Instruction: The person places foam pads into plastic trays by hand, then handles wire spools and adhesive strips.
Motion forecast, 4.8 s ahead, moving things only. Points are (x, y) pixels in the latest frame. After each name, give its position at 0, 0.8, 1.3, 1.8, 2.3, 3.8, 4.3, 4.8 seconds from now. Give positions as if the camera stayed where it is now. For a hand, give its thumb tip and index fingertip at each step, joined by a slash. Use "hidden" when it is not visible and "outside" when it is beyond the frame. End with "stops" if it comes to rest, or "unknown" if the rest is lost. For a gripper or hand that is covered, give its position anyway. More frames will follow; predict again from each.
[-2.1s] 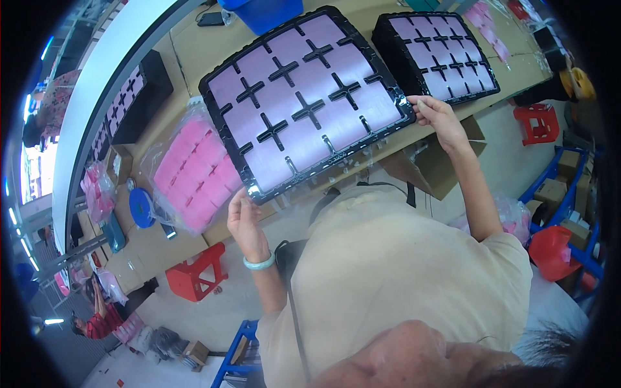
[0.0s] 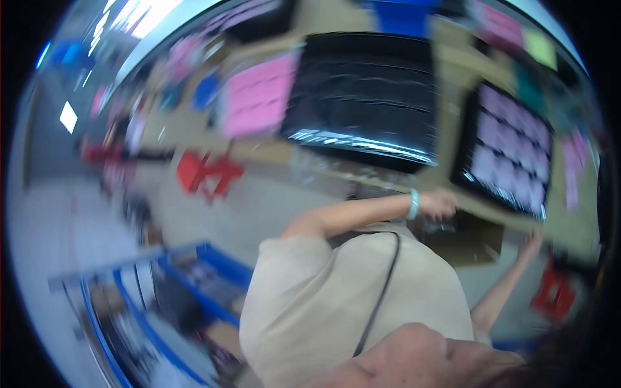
white adhesive strip: hidden (320, 96) (316, 80) (267, 101) (277, 132) (277, 135) (276, 135) (272, 133)
left hand: (449, 210)/(454, 210) (281, 132)/(285, 135) (318, 87)/(322, 87) (265, 148)/(279, 136) (264, 123)/(289, 137) (281, 136)/(286, 139) (278, 133)/(283, 135) (274, 133)/(279, 134)
right hand: (537, 232)/(538, 226) (535, 171)/(538, 163) (297, 105)/(297, 102) (250, 88)/(252, 91) (267, 135)/(269, 147) (318, 117)/(322, 116) (326, 105)/(328, 100) (325, 111)/(325, 111)

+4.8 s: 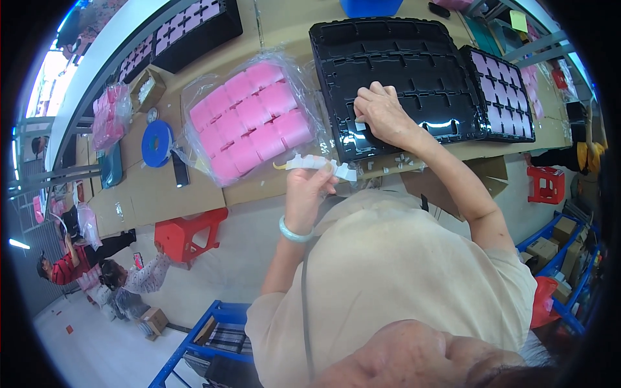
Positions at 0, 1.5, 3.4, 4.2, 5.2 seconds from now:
white adhesive strip: (322, 165) (338, 153) (299, 141) (413, 154) (433, 147)
left hand: (327, 164)/(329, 162) (335, 151)/(342, 154) (297, 141)/(303, 138) (409, 151)/(414, 158) (432, 149)/(436, 159)
right hand: (361, 116)/(363, 116) (351, 156)/(356, 154) (377, 152)/(378, 147) (461, 121)/(467, 121) (458, 104)/(462, 103)

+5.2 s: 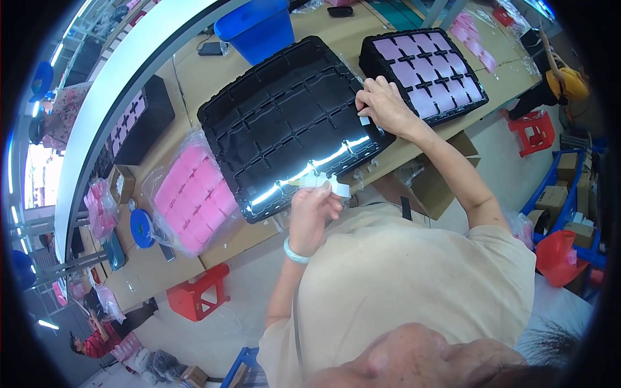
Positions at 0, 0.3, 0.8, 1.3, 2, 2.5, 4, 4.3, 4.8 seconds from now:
white adhesive strip: (325, 182) (325, 185) (320, 192) (313, 189) (327, 185) (302, 163) (224, 251) (180, 224) (182, 164)
left hand: (325, 185)/(336, 192) (324, 188)/(335, 193) (326, 189)/(338, 196) (317, 183)/(326, 190) (330, 175)/(337, 176) (310, 168)/(313, 168) (198, 257)/(199, 253) (178, 192)/(180, 187) (208, 157)/(209, 157)
right hand: (362, 113)/(366, 109) (366, 112)/(368, 113) (366, 110)/(368, 110) (382, 198)/(388, 195) (338, 172)/(342, 169) (311, 56)/(315, 52) (387, 86)/(393, 88) (443, 116)/(448, 115) (408, 150)/(415, 158)

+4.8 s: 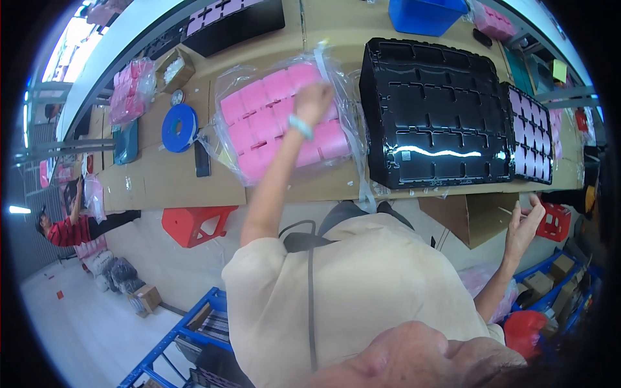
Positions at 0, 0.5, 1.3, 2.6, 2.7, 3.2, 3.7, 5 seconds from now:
pink foam pad sheet: (281, 121) (275, 124) (266, 129) (446, 114) stops
white adhesive strip: (330, 82) (323, 101) (323, 101) hidden hidden hidden hidden hidden
left hand: (326, 90)/(322, 91) (320, 142)/(316, 139) (246, 172)/(269, 164) (391, 144)/(385, 122) (392, 140)/(385, 118) (393, 151)/(385, 130) (388, 161)/(388, 143) (405, 173)/(390, 150)
right hand: (525, 195)/(525, 202) (340, 173)/(344, 168) (282, 89)/(279, 89) (486, 123)/(487, 101) (487, 128)/(493, 105) (492, 140)/(503, 117) (496, 153)/(509, 130) (489, 167)/(496, 149)

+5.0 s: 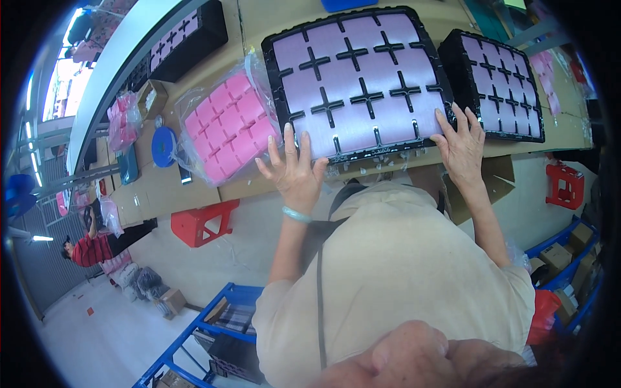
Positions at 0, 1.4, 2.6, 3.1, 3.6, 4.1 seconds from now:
black plastic tray: (357, 85) (357, 85) (511, 85) (506, 93) stops
pink foam pad sheet: (357, 85) (357, 85) (513, 87) (506, 93) stops
left hand: (324, 156)/(305, 136) (270, 153)/(269, 142) (462, 130)/(453, 96) (457, 120)/(450, 98) (467, 160)/(469, 155) (225, 180)/(229, 179)
right hand: (435, 133)/(443, 111) (469, 103)/(464, 96) (545, 146)/(544, 140) (535, 140)/(534, 130) (532, 154)/(534, 146) (529, 155)/(529, 154)

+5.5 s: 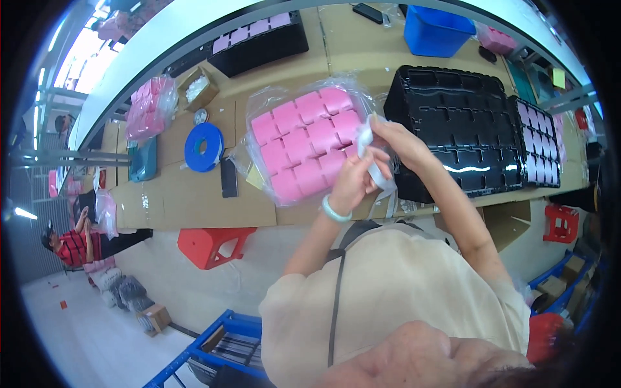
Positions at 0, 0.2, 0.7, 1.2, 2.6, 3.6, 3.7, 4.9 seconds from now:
white adhesive strip: (369, 150) (374, 147) (356, 131) (373, 140) (409, 138) (420, 164) (420, 164) (411, 218)
left hand: (368, 150)/(381, 152) (381, 179)/(389, 178) (356, 148)/(353, 146) (360, 149)/(360, 138) (405, 149)/(408, 149) (396, 156)/(400, 154) (397, 158)/(400, 155) (409, 218)/(407, 219)
right hand: (371, 125)/(361, 130) (357, 114)/(342, 122) (376, 156)/(367, 142) (407, 146)/(407, 152) (446, 150)/(437, 134) (433, 152)/(426, 153) (432, 154)/(425, 156) (427, 167)/(432, 164)

